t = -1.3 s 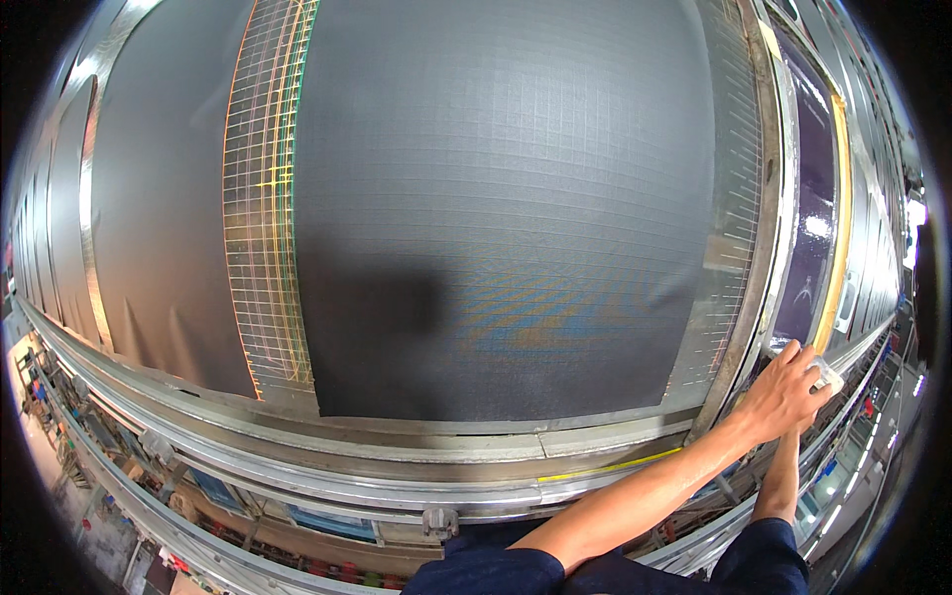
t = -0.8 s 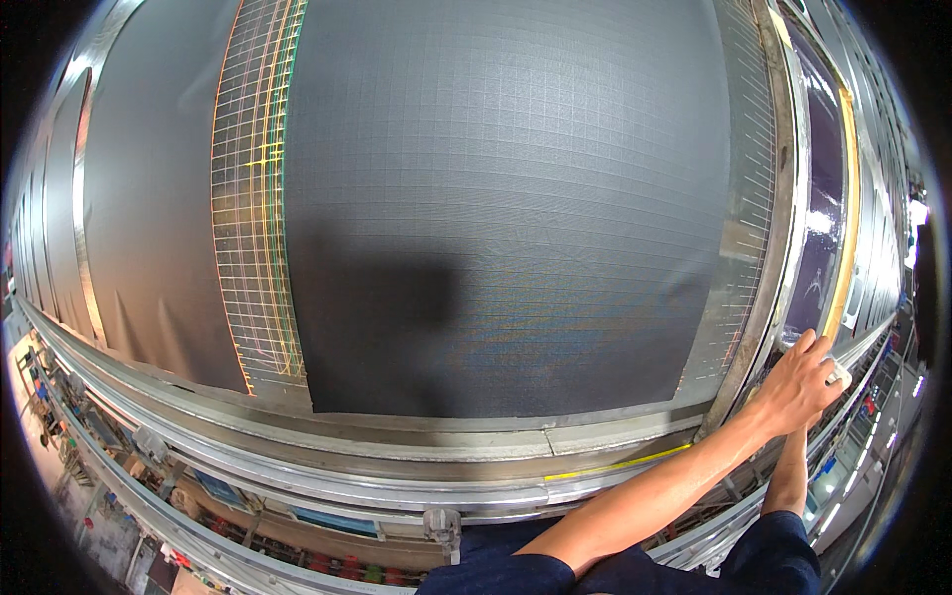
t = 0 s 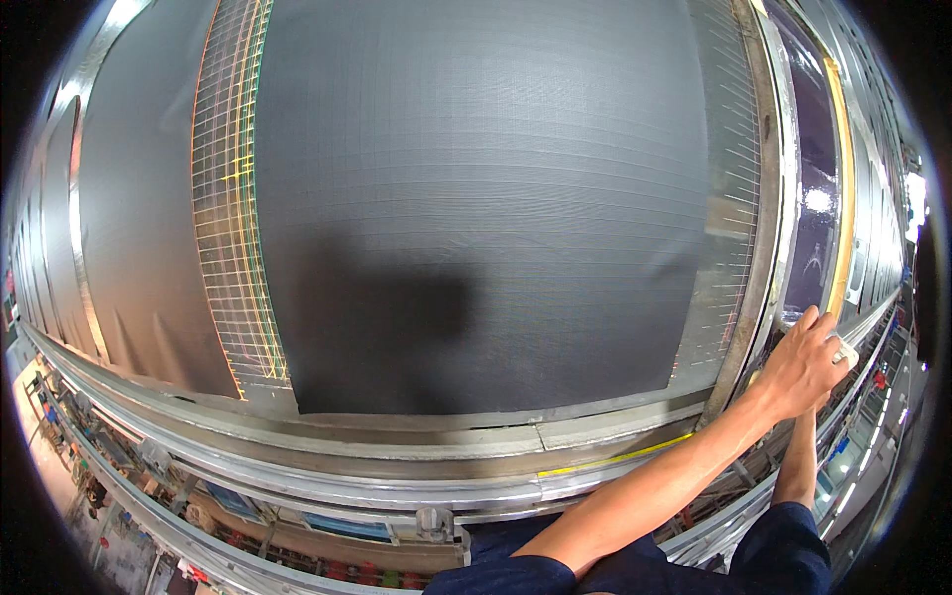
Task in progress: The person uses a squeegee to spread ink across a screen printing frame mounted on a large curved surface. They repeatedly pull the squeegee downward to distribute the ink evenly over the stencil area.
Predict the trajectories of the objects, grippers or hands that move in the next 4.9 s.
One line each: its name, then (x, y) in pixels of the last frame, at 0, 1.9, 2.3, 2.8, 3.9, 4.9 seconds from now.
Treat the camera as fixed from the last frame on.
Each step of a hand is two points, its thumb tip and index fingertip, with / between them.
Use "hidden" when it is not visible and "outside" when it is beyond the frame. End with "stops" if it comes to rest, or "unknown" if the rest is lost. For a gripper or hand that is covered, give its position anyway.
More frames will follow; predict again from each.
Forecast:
wooden-handled squeegee: (840, 351) (769, 251) (819, 242) (804, 40) (805, 281) (809, 265)
left hand: (830, 374)/(832, 365) (769, 289)/(747, 276) (807, 277)/(806, 267) (796, 38)/(794, 27) (791, 281)/(797, 271) (792, 262)/(801, 254)
right hand: (831, 371)/(825, 366) (810, 363)/(814, 352) (865, 296)/(870, 279) (818, 72)/(812, 57) (815, 280)/(820, 270) (820, 270)/(822, 255)

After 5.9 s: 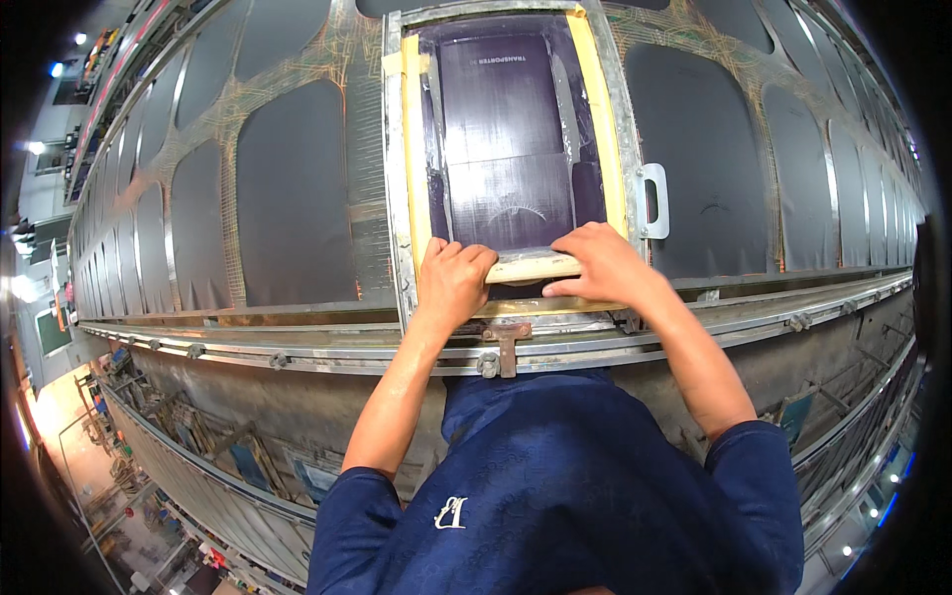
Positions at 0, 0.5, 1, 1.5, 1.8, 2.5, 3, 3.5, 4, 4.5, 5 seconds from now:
wooden-handled squeegee: (524, 271) (525, 263) (305, 284) (314, 284) (306, 125) (301, 100) (311, 263) (305, 65) (301, 145) (318, 280) (302, 77)
metal screen printing frame with purple mesh: (509, 156) (512, 146) (313, 170) (323, 184) stops
left hand: (480, 272)/(490, 257) (479, 279)/(487, 256) (291, 298)/(290, 283) (289, 294)/(292, 276) (280, 146)/(282, 131) (288, 122)/(287, 106) (292, 264)/(291, 253) (290, 88)/(289, 70) (285, 164)/(285, 149) (296, 287)/(298, 272) (287, 98)/(286, 79)
right hand: (558, 273)/(563, 238) (656, 142)/(664, 152) (421, 160)/(433, 160) (427, 171)/(441, 173) (401, 168)/(417, 143) (326, 105)/(333, 89) (343, 255)/(340, 250) (329, 71)/(335, 58) (329, 148)/(332, 134) (351, 274)/(344, 264) (331, 79)/(335, 66)

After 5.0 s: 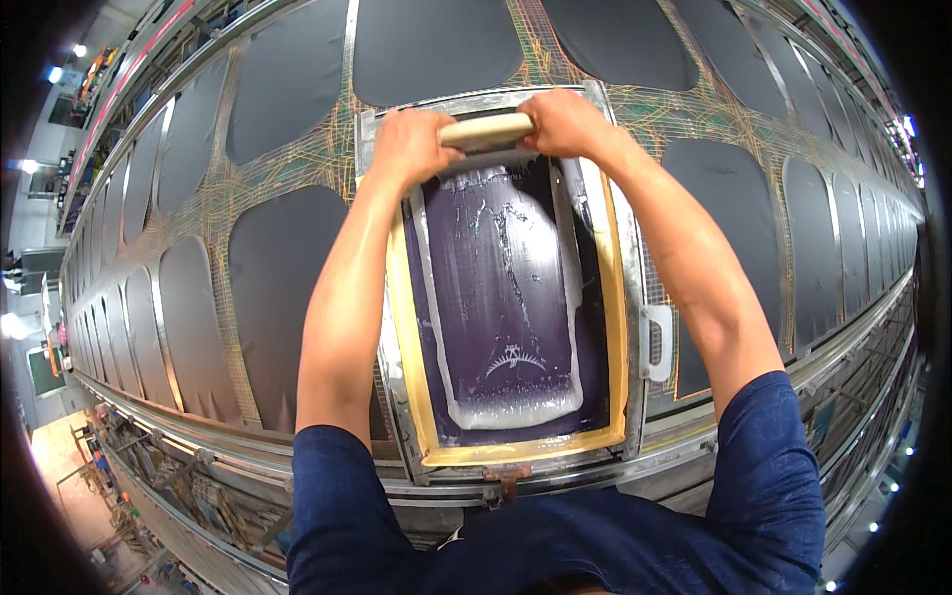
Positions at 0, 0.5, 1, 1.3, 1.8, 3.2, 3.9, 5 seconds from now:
wooden-handled squeegee: (482, 134) (497, 199) (531, 402) (535, 407) (360, 417) (288, 178) (325, 392) (307, 307)
metal screen printing frame with purple mesh: (501, 275) (501, 275) (501, 275) (516, 275) (353, 298) (316, 305) stops
left hand: (459, 159)/(453, 130) (471, 221)/(470, 197) (484, 414)/(497, 395) (491, 418)/(498, 404) (333, 424)/(337, 411) (274, 207)/(271, 186) (304, 396)/(301, 382) (290, 325)/(285, 309)
right hand: (527, 147)/(531, 131) (540, 213)/(545, 194) (590, 354)/(600, 326) (659, 275)/(666, 274) (500, 289)/(506, 291) (316, 189)/(324, 171) (358, 396)/(358, 386) (343, 316)/(346, 304)

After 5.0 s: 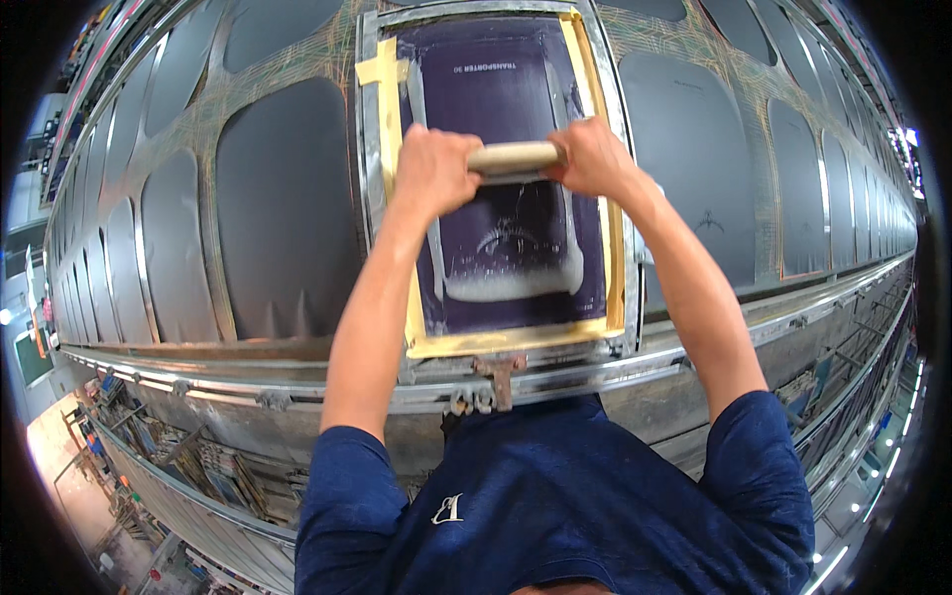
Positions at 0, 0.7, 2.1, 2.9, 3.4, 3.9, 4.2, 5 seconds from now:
wooden-handled squeegee: (509, 159) (536, 298) (283, 115) (292, 238) (275, 168) (284, 71) (281, 151) (309, 319)
metal screen printing frame with purple mesh: (498, 171) (506, 171) (305, 202) stops
left hand: (481, 179)/(475, 160) (482, 313)/(489, 294) (257, 136)/(256, 120) (270, 254)/(270, 240) (256, 187)/(255, 173) (266, 97)/(266, 76) (263, 172)/(261, 160) (279, 325)/(280, 311)
right hand: (553, 173)/(565, 158) (657, 171)/(659, 181) (304, 110)/(318, 77) (326, 240)/(327, 229) (309, 170)/(310, 157) (312, 79)/(320, 64) (311, 155)/(315, 141) (425, 173)/(446, 177)

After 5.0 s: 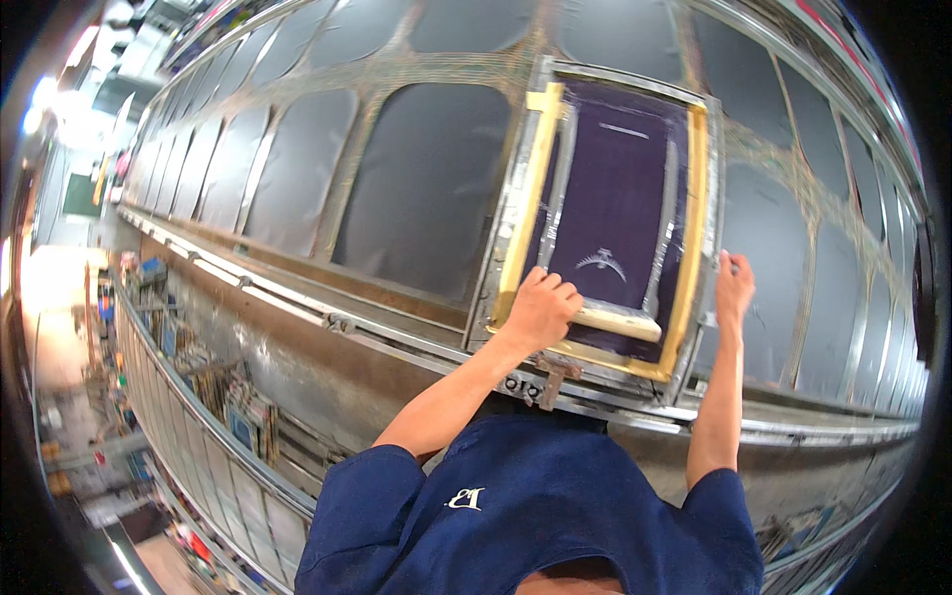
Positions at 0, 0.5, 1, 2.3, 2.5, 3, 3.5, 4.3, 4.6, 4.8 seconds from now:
wooden-handled squeegee: (605, 320) (428, 262) (405, 262) (410, 256) (410, 253) (468, 68) (451, 120) (411, 262) (346, 235) (289, 230)
metal screen printing frame with purple mesh: (613, 219) (449, 177) (443, 183) (442, 180) (442, 180) (442, 180) (442, 180) (450, 182) (379, 157) (321, 165)
left hand: (557, 312)/(571, 300) (388, 265)/(399, 252) (374, 259)/(388, 247) (382, 256)/(390, 244) (384, 247)/(392, 235) (442, 78)/(445, 66) (425, 127)/(427, 119) (377, 260)/(386, 249) (316, 239)/(325, 226) (269, 233)/(273, 223)
right hand: (724, 249)/(726, 257) (571, 192)/(578, 202) (550, 203)/(558, 210) (442, 266)/(444, 257) (443, 258)/(445, 249) (492, 82)/(500, 75) (480, 133)/(486, 125) (558, 196)/(572, 206) (466, 167)/(476, 177) (389, 167)/(398, 176)

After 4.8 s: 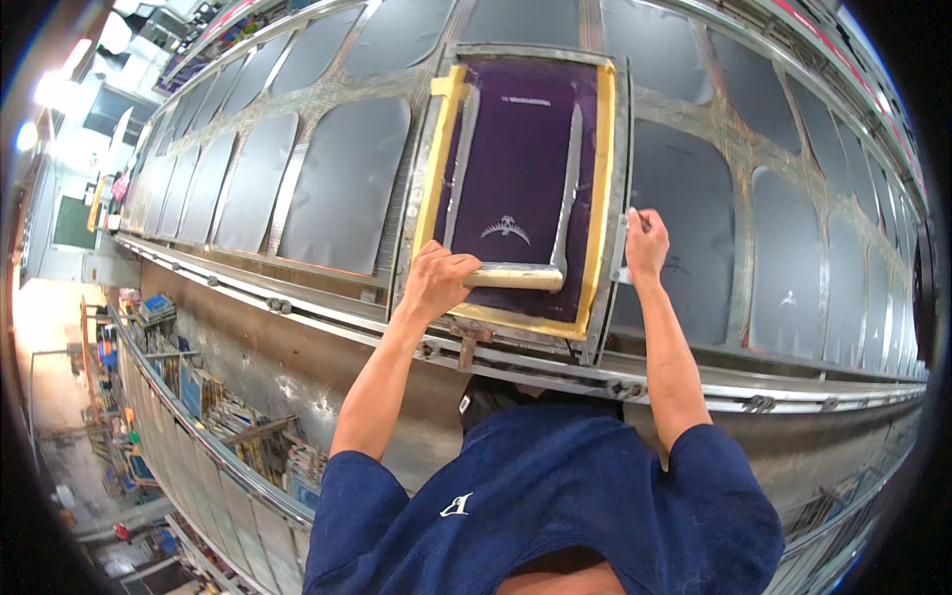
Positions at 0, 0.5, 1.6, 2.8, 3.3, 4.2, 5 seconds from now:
wooden-handled squeegee: (506, 275) (481, 260) (503, 172) (517, 92) (491, 255) (392, 255) (342, 172)
metal screen printing frame with purple mesh: (516, 190) (501, 196) (502, 194) (502, 194) (502, 194) (426, 176) (382, 187)
left hand: (462, 277)/(476, 265) (450, 256)/(460, 247) (476, 179)/(477, 168) (496, 101)/(495, 90) (459, 250)/(465, 240) (363, 260)/(364, 251) (321, 176)/(328, 167)
right hand: (633, 208)/(634, 218) (613, 217)/(616, 224) (531, 186)/(539, 177) (541, 108)/(547, 99) (523, 264)/(526, 252) (522, 178)/(527, 196) (432, 178)/(447, 181)

